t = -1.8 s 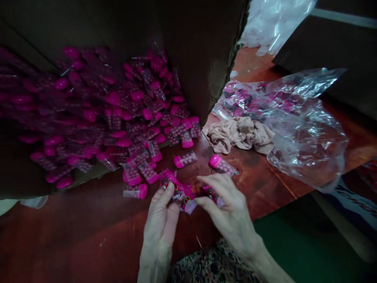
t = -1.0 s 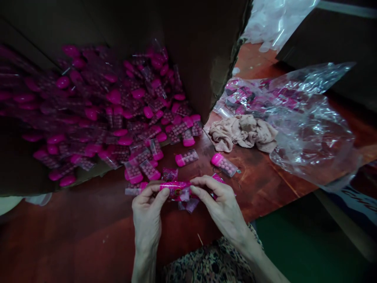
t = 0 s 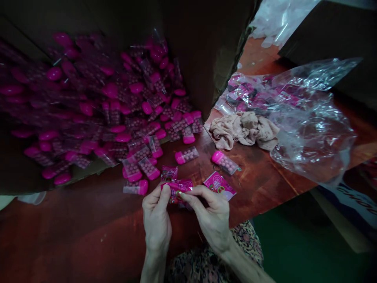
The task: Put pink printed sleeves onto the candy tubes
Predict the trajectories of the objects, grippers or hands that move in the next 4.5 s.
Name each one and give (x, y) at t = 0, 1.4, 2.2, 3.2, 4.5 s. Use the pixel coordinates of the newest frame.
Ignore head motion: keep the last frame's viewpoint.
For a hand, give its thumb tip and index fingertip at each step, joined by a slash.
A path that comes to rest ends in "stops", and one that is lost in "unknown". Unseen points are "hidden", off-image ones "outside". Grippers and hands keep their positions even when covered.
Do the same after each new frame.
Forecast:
pink printed sleeve: (177, 187) (172, 189) (173, 195) (167, 185) (175, 172)
pink-capped candy tube: (225, 162) (225, 162) (225, 162) (223, 162) (197, 189)
left hand: (170, 185)/(174, 185) (153, 189)/(165, 189) (162, 190)/(161, 196) (159, 183)/(155, 188) (181, 178)/(184, 180)
right hand: (184, 194)/(182, 199) (176, 195)/(182, 201) (171, 205)/(180, 212) (220, 165)/(224, 159) (191, 191)/(190, 189)

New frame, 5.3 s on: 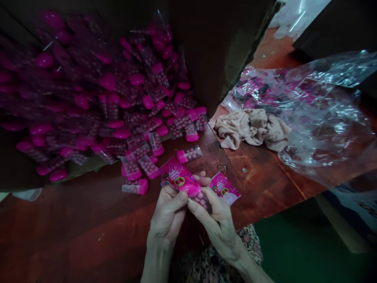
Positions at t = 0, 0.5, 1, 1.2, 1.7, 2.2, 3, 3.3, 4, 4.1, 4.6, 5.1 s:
pink printed sleeve: (177, 175) (183, 176) (173, 172) (173, 172) (173, 172) (169, 174) (165, 176) (163, 176) (165, 175) (164, 175) (171, 171) (166, 172)
pink-capped candy tube: (197, 195) (198, 197) (188, 193) (185, 192) (186, 192) (181, 194) (177, 193) (177, 196) (171, 196) (170, 196) (171, 193) (173, 186)
left hand: (190, 188)/(196, 180) (194, 187)/(201, 185) (180, 186)/(186, 179) (172, 183)/(183, 177) (177, 187)/(187, 181) (173, 186)/(183, 181) (163, 185)/(179, 180) (167, 185)/(180, 181) (165, 187)/(172, 188) (163, 191)/(171, 190) (161, 180)/(164, 184) (159, 178)/(164, 184)
right hand: (190, 199)/(186, 193) (190, 201)/(189, 201) (190, 205)/(185, 193) (188, 200)/(182, 202) (186, 201)/(181, 192) (183, 206)/(181, 190) (179, 204)/(174, 192) (179, 208)/(174, 196) (177, 189)/(172, 182) (174, 187)/(167, 185) (177, 191)/(173, 186) (176, 193)/(172, 190)

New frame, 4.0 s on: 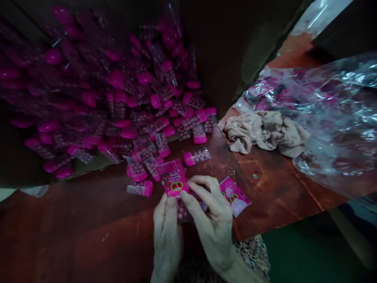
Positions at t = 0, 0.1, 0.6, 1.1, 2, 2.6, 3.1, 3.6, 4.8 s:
pink printed sleeve: (173, 178) (172, 179) (179, 174) (174, 175) (179, 187) (145, 215) hidden hidden hidden
pink-capped candy tube: (181, 203) (180, 203) (181, 199) (183, 191) (186, 197) (150, 217) hidden hidden hidden
left hand: (173, 191)/(180, 192) (171, 195)/(178, 194) (169, 183)/(171, 187) (167, 182)/(172, 188) (179, 185)/(191, 187) (149, 209)/(144, 203) unknown
right hand: (186, 195)/(181, 187) (183, 192)/(176, 190) (185, 196)/(181, 190) (184, 197)/(180, 194) (181, 203)/(182, 210) (165, 223)/(159, 220) (238, 173)/(230, 161) (250, 141)/(244, 147) (252, 195)/(250, 197)

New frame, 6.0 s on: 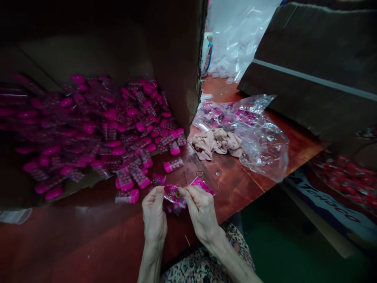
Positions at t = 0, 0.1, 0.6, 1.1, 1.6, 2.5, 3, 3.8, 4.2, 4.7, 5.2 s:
pink printed sleeve: (173, 194) (170, 194) (153, 196) (149, 190) (152, 188) (153, 185) (154, 183) (156, 179) (162, 182) (159, 185) (159, 184)
pink-capped candy tube: (173, 165) (173, 165) (170, 164) (170, 184) (174, 189) (172, 194) (174, 195) (177, 193) (176, 192) (174, 193) (173, 194)
left hand: (167, 186)/(168, 190) (162, 188)/(165, 187) (144, 189)/(143, 193) (141, 183)/(139, 184) (144, 181)/(144, 183) (151, 181)/(152, 185) (160, 181)/(159, 180) (160, 183)/(171, 182) (162, 180)/(168, 177) (168, 188)/(168, 190) (162, 184)/(170, 183)
right hand: (182, 188)/(182, 202) (178, 188)/(178, 203) (173, 167)/(170, 159) (168, 189)/(172, 179) (172, 192)/(177, 183) (175, 196)/(173, 188) (176, 197)/(175, 188) (173, 200)/(178, 188) (174, 198)/(176, 188) (173, 197)/(174, 187) (170, 200)/(173, 189)

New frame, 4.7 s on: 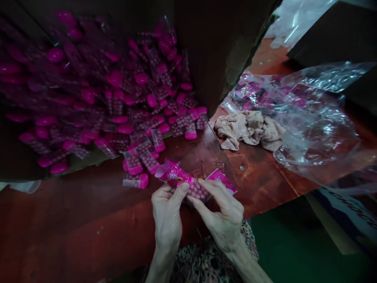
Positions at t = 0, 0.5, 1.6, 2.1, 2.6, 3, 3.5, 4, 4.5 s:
pink printed sleeve: (173, 175) (174, 173) (176, 178) (123, 214) hidden hidden hidden hidden hidden
pink-capped candy tube: (194, 188) (192, 188) (186, 191) (134, 221) hidden hidden hidden hidden hidden
pink printed sleeve: (223, 181) (223, 181) (223, 181) (223, 181) (223, 181) (223, 181) (222, 186) (207, 188) (202, 182)
left hand: (187, 182)/(186, 183) (181, 177)/(190, 176) (181, 184)/(188, 186) (132, 214)/(146, 212) (84, 235)/(97, 228) (193, 192)/(197, 189) (190, 191)/(194, 190) (199, 184)/(199, 183) (184, 184)/(186, 172)
right hand: (193, 193)/(196, 184) (188, 195)/(194, 185) (182, 205)/(190, 176) (198, 198)/(196, 181) (229, 136)/(228, 143) (236, 149)/(236, 144) (225, 181)/(229, 184) (207, 190)/(204, 192) (211, 178)/(210, 175)

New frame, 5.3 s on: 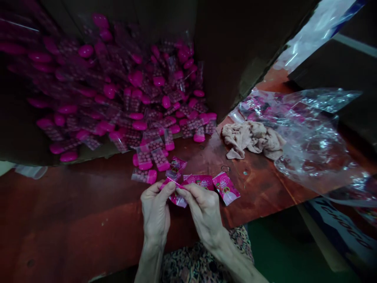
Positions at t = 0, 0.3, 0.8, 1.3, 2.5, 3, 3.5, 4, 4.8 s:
pink printed sleeve: (175, 192) (163, 193) (140, 186) (142, 184) (151, 179) (152, 173) (162, 176) (160, 176) (148, 175)
pink-capped candy tube: (160, 159) (160, 159) (158, 157) (171, 184) (177, 178) (178, 179) (181, 181) (181, 187) (166, 189)
left hand: (175, 182)/(171, 187) (155, 181)/(154, 184) (129, 177)/(127, 182) (130, 176)/(132, 179) (159, 176)/(150, 175) (161, 177)/(162, 180) (162, 180)/(168, 185) (167, 179)/(175, 177) (147, 184)/(162, 177)
right hand: (181, 188)/(176, 195) (165, 182)/(158, 187) (157, 162)/(155, 148) (161, 177)/(179, 178) (173, 173)/(182, 176) (176, 177)/(185, 179) (181, 179)/(182, 185) (176, 187)/(182, 186) (162, 195)/(161, 207)

